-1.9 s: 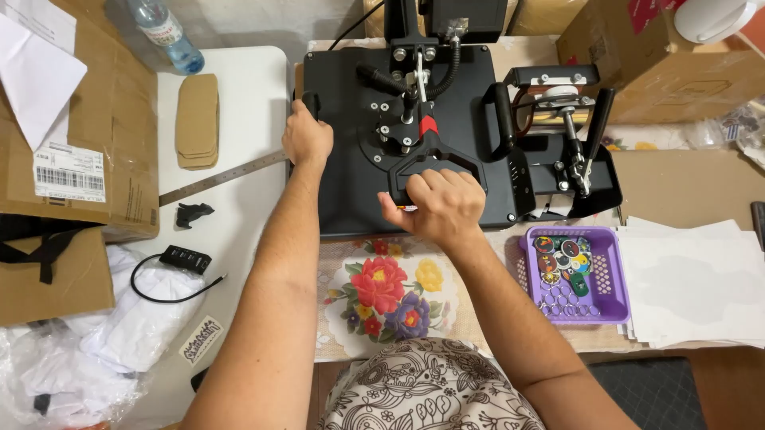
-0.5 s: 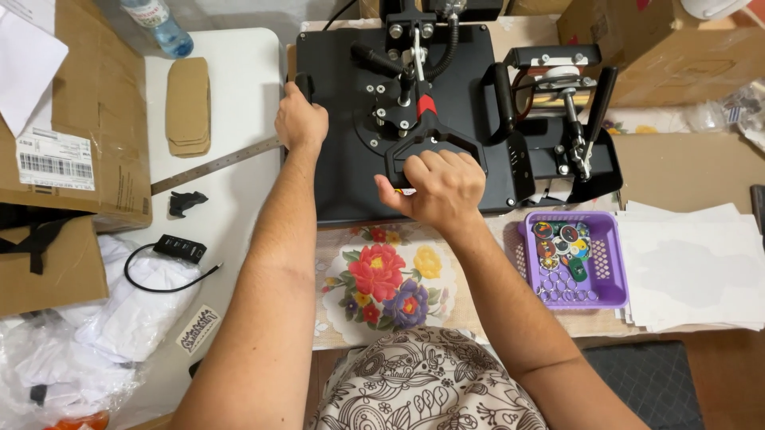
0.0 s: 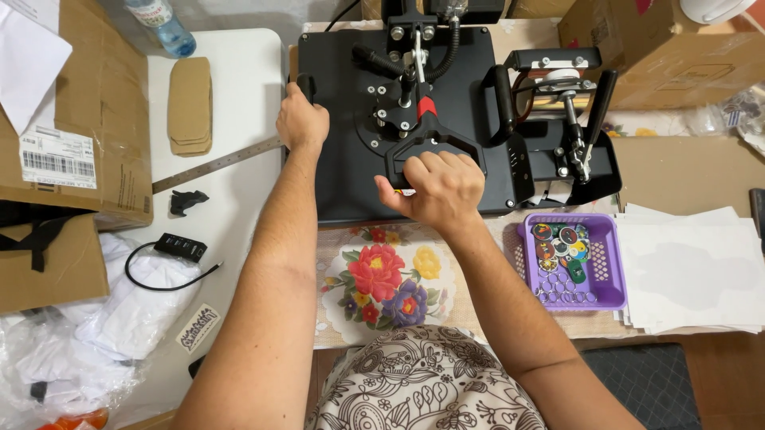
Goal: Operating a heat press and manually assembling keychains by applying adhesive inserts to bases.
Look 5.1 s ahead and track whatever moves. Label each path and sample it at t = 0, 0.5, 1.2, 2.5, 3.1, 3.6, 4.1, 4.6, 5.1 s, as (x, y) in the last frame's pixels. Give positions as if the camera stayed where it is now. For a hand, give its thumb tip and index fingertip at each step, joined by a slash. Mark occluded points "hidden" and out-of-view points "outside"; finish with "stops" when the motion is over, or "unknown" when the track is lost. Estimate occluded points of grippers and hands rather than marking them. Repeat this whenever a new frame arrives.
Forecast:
black swing-away heat press head with lever: (402, 122) (402, 121) (402, 122) (409, 122) (408, 120) (403, 117) (397, 104) (394, 101) (389, 94)
right hand: (382, 175)/(419, 185) (381, 177)/(420, 187) (381, 177)/(420, 186) (382, 178)/(421, 185) (381, 178)/(420, 187) (380, 182)/(414, 179) (384, 199)/(397, 174) (398, 216)/(401, 181) (392, 193)/(398, 151)

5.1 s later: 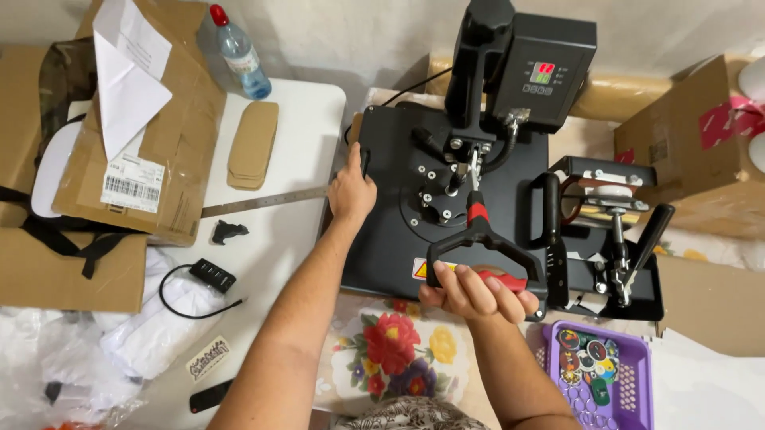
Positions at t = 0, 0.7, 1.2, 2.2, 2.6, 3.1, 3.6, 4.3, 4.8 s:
black swing-away heat press head with lever: (445, 197) (450, 207) (449, 204) (457, 208) (468, 219) (456, 206) (444, 198) (367, 159) (354, 107)
left hand: (364, 175)/(356, 144) (362, 174)/(351, 139) (360, 177)/(353, 140) (358, 173)/(351, 138) (413, 211)/(418, 172) unknown
right hand: (431, 296)/(444, 257) (465, 18)/outside unknown

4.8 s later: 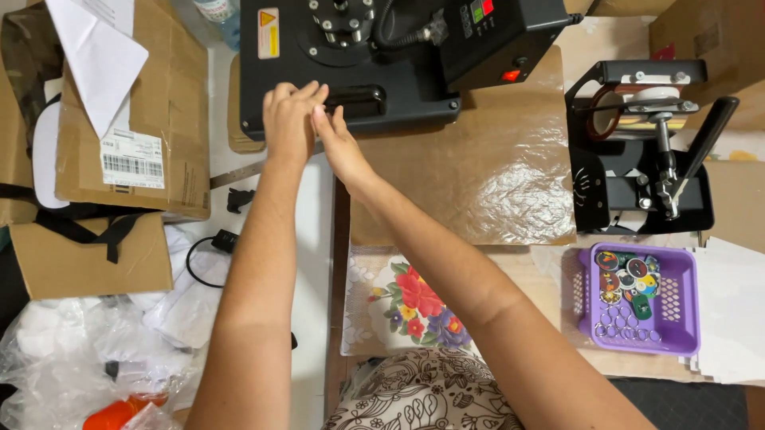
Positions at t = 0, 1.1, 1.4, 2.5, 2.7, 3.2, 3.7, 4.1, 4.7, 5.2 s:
black swing-away heat press head with lever: (344, 42) (374, 120) stops
brown Teflon sheet: (466, 161) (491, 150) (492, 152) (475, 153) (509, 174) (760, 282) (760, 326) (575, 367) (473, 292) (491, 299)
left hand: (326, 105)/(329, 87) (327, 148)/(323, 146) (331, 150)/(328, 149) (334, 134)/(334, 136) (328, 137)/(328, 135) (330, 134)/(315, 106) (332, 239)/(295, 183) (314, 343)/(321, 364) (353, 245)/(346, 235) (460, 214)/(455, 193)
right hand: (316, 108)/(342, 107) (558, 133)/(559, 123) (548, 133)/(552, 126) (577, 122)/(580, 121) (613, 113)/(617, 116) outside unknown

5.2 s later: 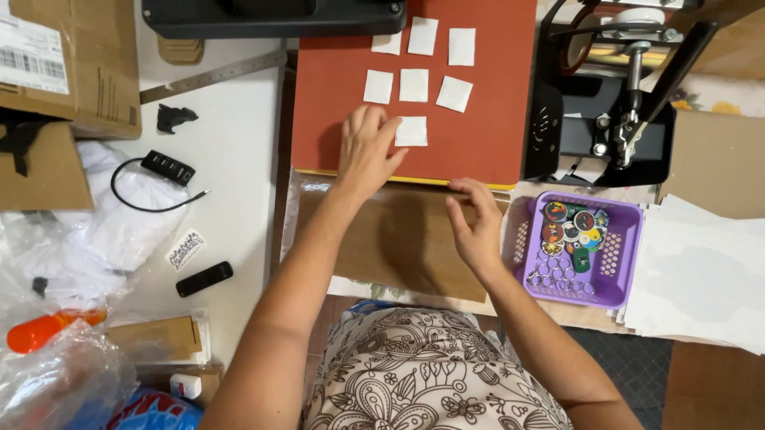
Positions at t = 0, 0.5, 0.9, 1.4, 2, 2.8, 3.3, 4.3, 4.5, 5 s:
small white square piece: (411, 131) (419, 134) (420, 137) (420, 137) (431, 246) (427, 237) stops
small white square piece: (378, 86) (378, 86) (378, 86) (378, 86) (378, 86) (383, 89) (385, 91) (408, 237) (406, 233) (400, 232)
left hand: (402, 149)/(396, 124) (405, 150)/(407, 116) (410, 143)/(398, 123) (409, 145)/(395, 126) (421, 254)/(430, 222) (372, 107)/(368, 82) (375, 115)/(368, 82) (398, 249)/(405, 220) (402, 251)/(399, 224) (381, 265)/(368, 237)
right hand: (450, 199)/(452, 186) (497, 226)/(497, 216) (493, 223)/(492, 216) (459, 211)/(457, 203) (486, 211)/(486, 201) (490, 217)/(489, 209) (488, 214)/(487, 208) (471, 205)/(473, 196) (458, 137)/(469, 120) (448, 108)/(463, 72)

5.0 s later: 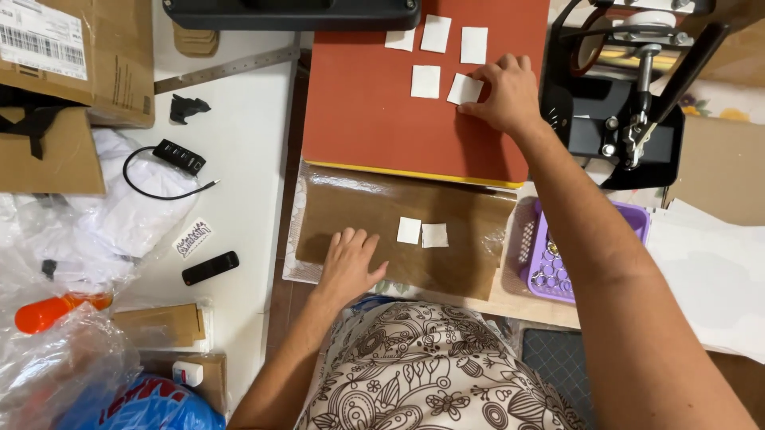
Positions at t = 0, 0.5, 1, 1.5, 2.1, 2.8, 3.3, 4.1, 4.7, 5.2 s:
small white square piece: (465, 91) (468, 118) (461, 230) stops
small white square piece: (426, 81) (426, 81) (426, 81) (426, 81) (424, 82) (454, 185) (458, 252) stops
small white square piece: (475, 44) (475, 44) (475, 44) (475, 44) (475, 44) (475, 44) (475, 44) (475, 45) (478, 50) (437, 228)
left hand: (388, 263)/(376, 235) (394, 257)/(386, 233) (398, 253)/(395, 232) (377, 251)/(371, 231) (372, 245)/(365, 227) (383, 251)/(379, 234) (393, 256)/(388, 238) (376, 244)/(370, 226) (380, 246)/(373, 227) (387, 258)/(383, 240)
right hand: (459, 109)/(476, 73) (468, 145)/(483, 111) (456, 246)/(467, 219) (417, 105)/(435, 64) (419, 105)/(427, 65) (450, 206)/(460, 170) (455, 241)/(462, 211) (464, 57)/(485, 60) (473, 68)/(496, 63) (443, 246)/(457, 226)

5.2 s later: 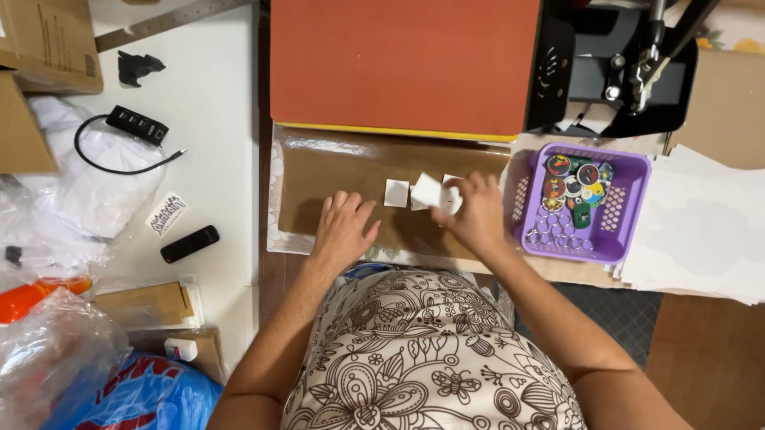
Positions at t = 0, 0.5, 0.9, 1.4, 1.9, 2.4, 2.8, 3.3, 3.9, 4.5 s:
small white square piece: (428, 190) (428, 211) stops
small white square piece: outside outside outside outside (416, 216) (408, 212) stops
left hand: (376, 224)/(371, 205) (370, 229)/(364, 211) (351, 225)/(343, 206) (350, 217)/(341, 198) (369, 224)/(361, 208) (366, 226)/(357, 208) (326, 139)/(326, 121) (361, 9)/outside (358, 23)/(364, 5) (359, 5)/outside
right hand: (435, 209)/(449, 187) (430, 118)/(436, 101) outside outside (420, 236)/(425, 198) (415, 93)/(412, 99) outside (415, 4)/outside (415, 23)/(401, 22) outside

